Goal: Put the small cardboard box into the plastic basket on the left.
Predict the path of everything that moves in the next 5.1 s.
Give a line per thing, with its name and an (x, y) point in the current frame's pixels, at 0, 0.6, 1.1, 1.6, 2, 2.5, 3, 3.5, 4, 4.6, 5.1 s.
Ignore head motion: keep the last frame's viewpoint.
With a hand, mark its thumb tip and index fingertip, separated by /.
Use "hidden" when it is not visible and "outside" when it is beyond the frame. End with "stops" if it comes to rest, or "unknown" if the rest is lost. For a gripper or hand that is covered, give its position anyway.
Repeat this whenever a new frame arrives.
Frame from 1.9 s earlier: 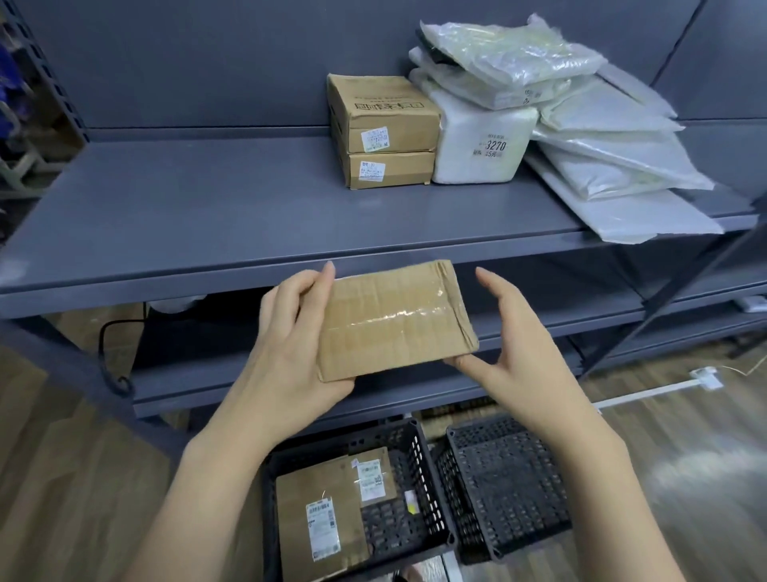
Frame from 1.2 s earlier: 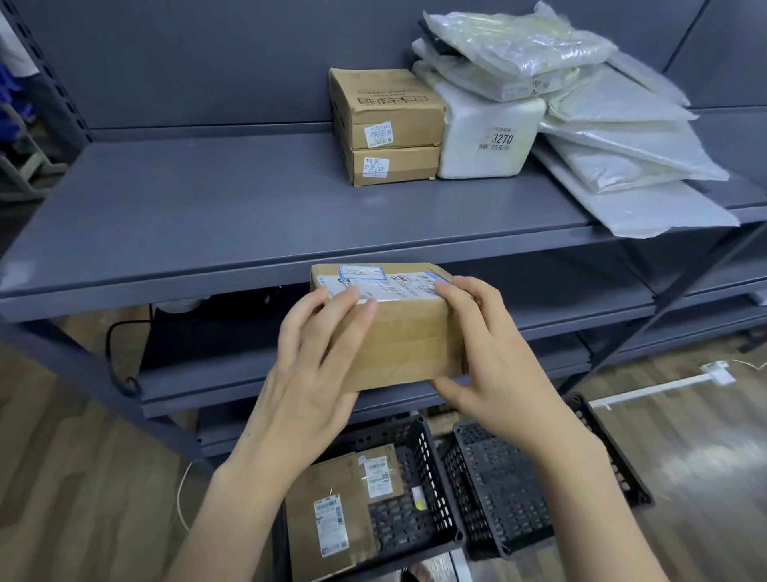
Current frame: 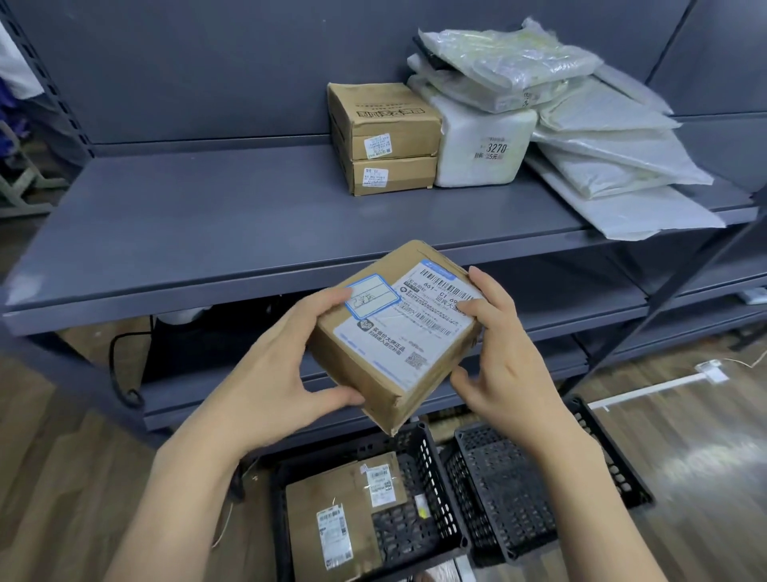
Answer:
small cardboard box with blue-bordered sticker: (398, 332) (349, 333) (299, 441) (395, 516) (516, 525) (446, 492) (409, 492) (411, 523) (407, 527) (402, 543) (403, 539)
left hand: (370, 406)/(360, 290) (321, 387)/(306, 330) (285, 478)/(266, 428) (343, 535)/(340, 460) outside/(457, 503) (429, 557)/(419, 488) (399, 524)/(391, 488) (394, 525)/(403, 495) (384, 530)/(403, 505) (388, 536)/(394, 515) (391, 556)/(393, 542)
right hand: (456, 361)/(458, 299) (383, 415)/(435, 276) (349, 481)/(422, 345) (423, 525)/(471, 406) (527, 574)/(546, 455) (467, 536)/(466, 461) (426, 519)/(424, 473) (426, 509)/(408, 481) (428, 535)/(405, 486) (426, 552)/(405, 505) (438, 546)/(415, 530)

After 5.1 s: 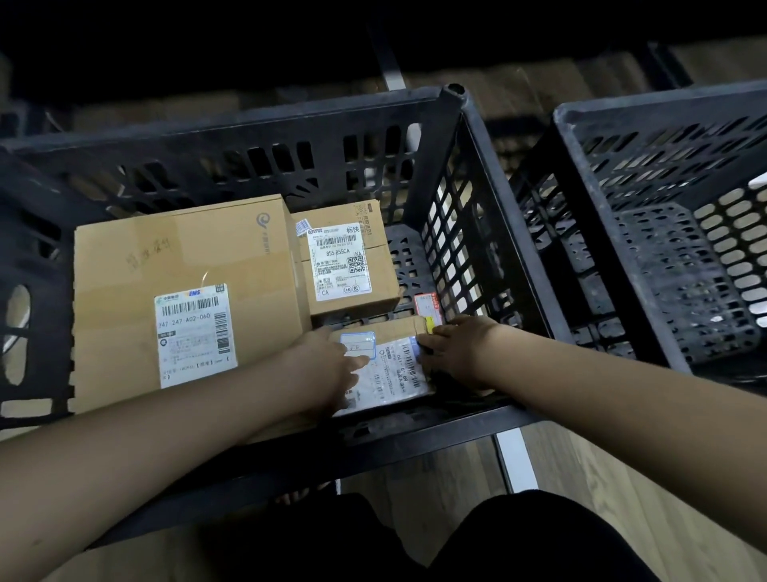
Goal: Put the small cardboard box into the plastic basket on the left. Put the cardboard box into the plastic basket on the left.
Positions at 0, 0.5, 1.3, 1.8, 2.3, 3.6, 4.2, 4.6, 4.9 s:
small cardboard box with blue-bordered sticker: (381, 365) (377, 367) (378, 369) (380, 342) stops
left hand: (352, 396)/(361, 371) (331, 398)/(342, 372) (340, 391)/(357, 370) unknown
right hand: (462, 383)/(411, 351) (437, 372)/(401, 352) (421, 365)/(384, 344) unknown

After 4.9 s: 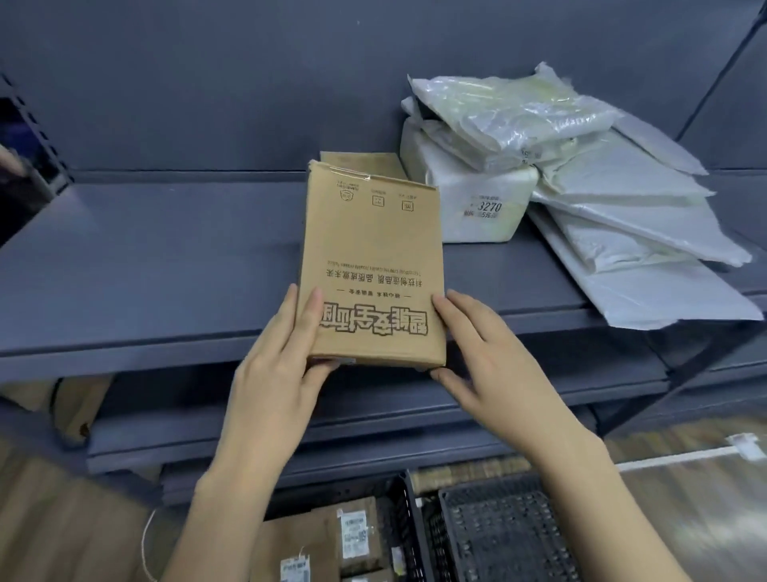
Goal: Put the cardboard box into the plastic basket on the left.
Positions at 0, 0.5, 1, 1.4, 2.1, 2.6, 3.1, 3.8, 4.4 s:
printed cardboard box with red-marked label: (373, 266) (467, 404) (486, 425) (493, 442) (483, 444) (507, 440) (508, 465) (509, 449) (541, 433)
left hand: (331, 366)/(313, 289) (376, 498)/(395, 420) (404, 526)/(364, 410) (417, 507)/(392, 408) (379, 502)/(413, 455) (383, 505)/(405, 439) (356, 494)/(399, 406) (464, 541)/(466, 439) (470, 561)/(456, 443)
right hand: (437, 374)/(436, 299) (524, 398)/(550, 303) (536, 442)/(601, 307) (563, 447)/(598, 355) (560, 509)/(582, 452) (587, 495)/(626, 456) (608, 483)/(626, 421) (548, 545)/(585, 441) (557, 537)/(618, 498)

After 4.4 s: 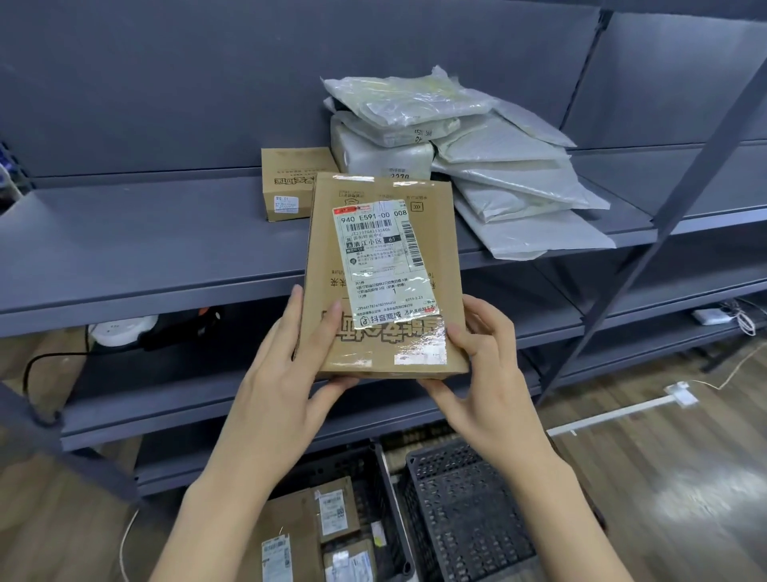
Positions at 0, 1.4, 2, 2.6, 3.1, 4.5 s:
printed cardboard box with red-marked label: (383, 275) (338, 378) (347, 489) (355, 496) (342, 483) (346, 487)
left hand: (352, 374)/(334, 294) (317, 501)/(310, 433) (329, 569)/(317, 513) (339, 562)/(333, 527) (334, 562)/(327, 531) (326, 516)/(327, 495)
right hand: (425, 372)/(446, 321) (393, 471)/(382, 397) (375, 550)/(368, 492) (367, 552)/(363, 516) (367, 536)/(358, 506) (344, 520)/(342, 493)

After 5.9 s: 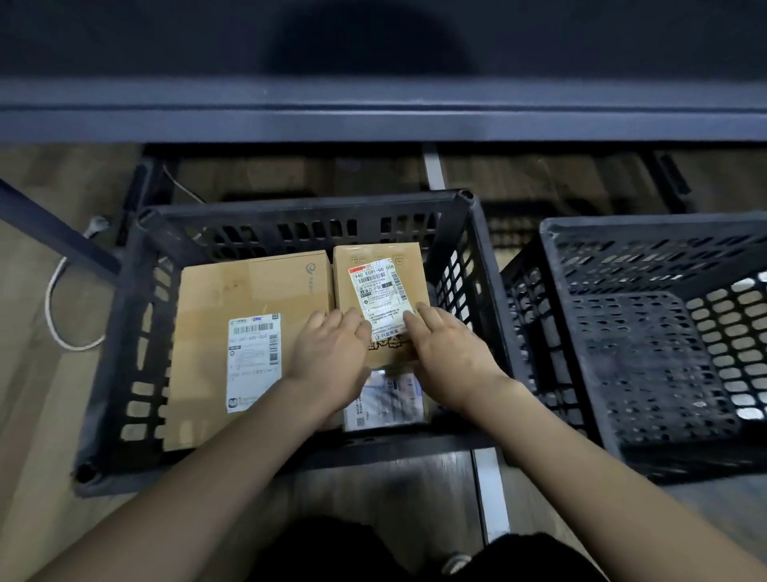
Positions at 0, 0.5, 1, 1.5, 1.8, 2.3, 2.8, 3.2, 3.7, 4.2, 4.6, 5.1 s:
printed cardboard box with red-marked label: (381, 302) (372, 324) stops

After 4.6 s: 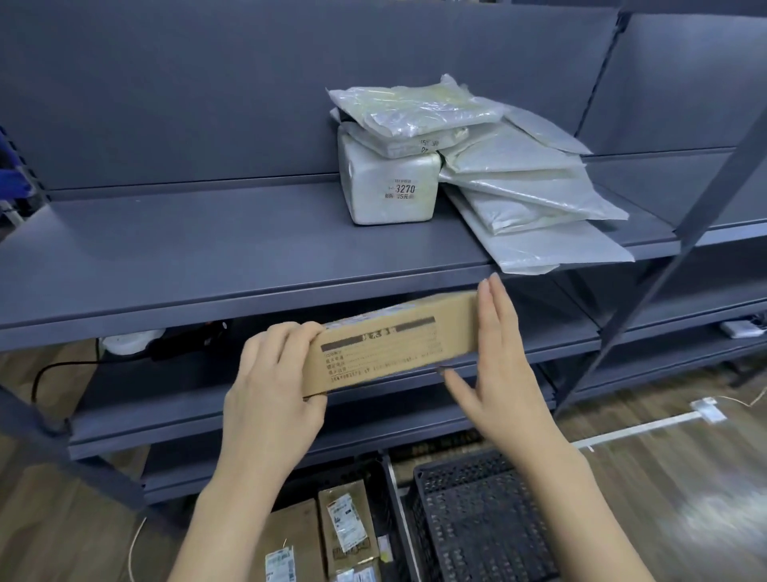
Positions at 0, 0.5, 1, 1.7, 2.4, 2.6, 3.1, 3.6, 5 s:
printed cardboard box with handwritten label: (391, 342) (397, 337) (420, 330) (422, 351) (433, 342) (437, 311) (435, 290) (426, 306) (343, 511)
left hand: (319, 394)/(322, 330) (357, 416)/(341, 337) (379, 424)/(363, 337) (319, 413)/(331, 314) (366, 406)/(367, 345) (377, 388)/(387, 337) (400, 416)/(382, 302) (373, 444)/(366, 346) (345, 564)/(327, 523)
right hand: (446, 364)/(483, 279) (473, 388)/(469, 331) (498, 389)/(505, 340) (507, 391)/(510, 335) (468, 463)/(502, 307) (441, 445)/(495, 307) (464, 418)/(493, 341) (466, 430)/(488, 357) (361, 563)/(367, 511)

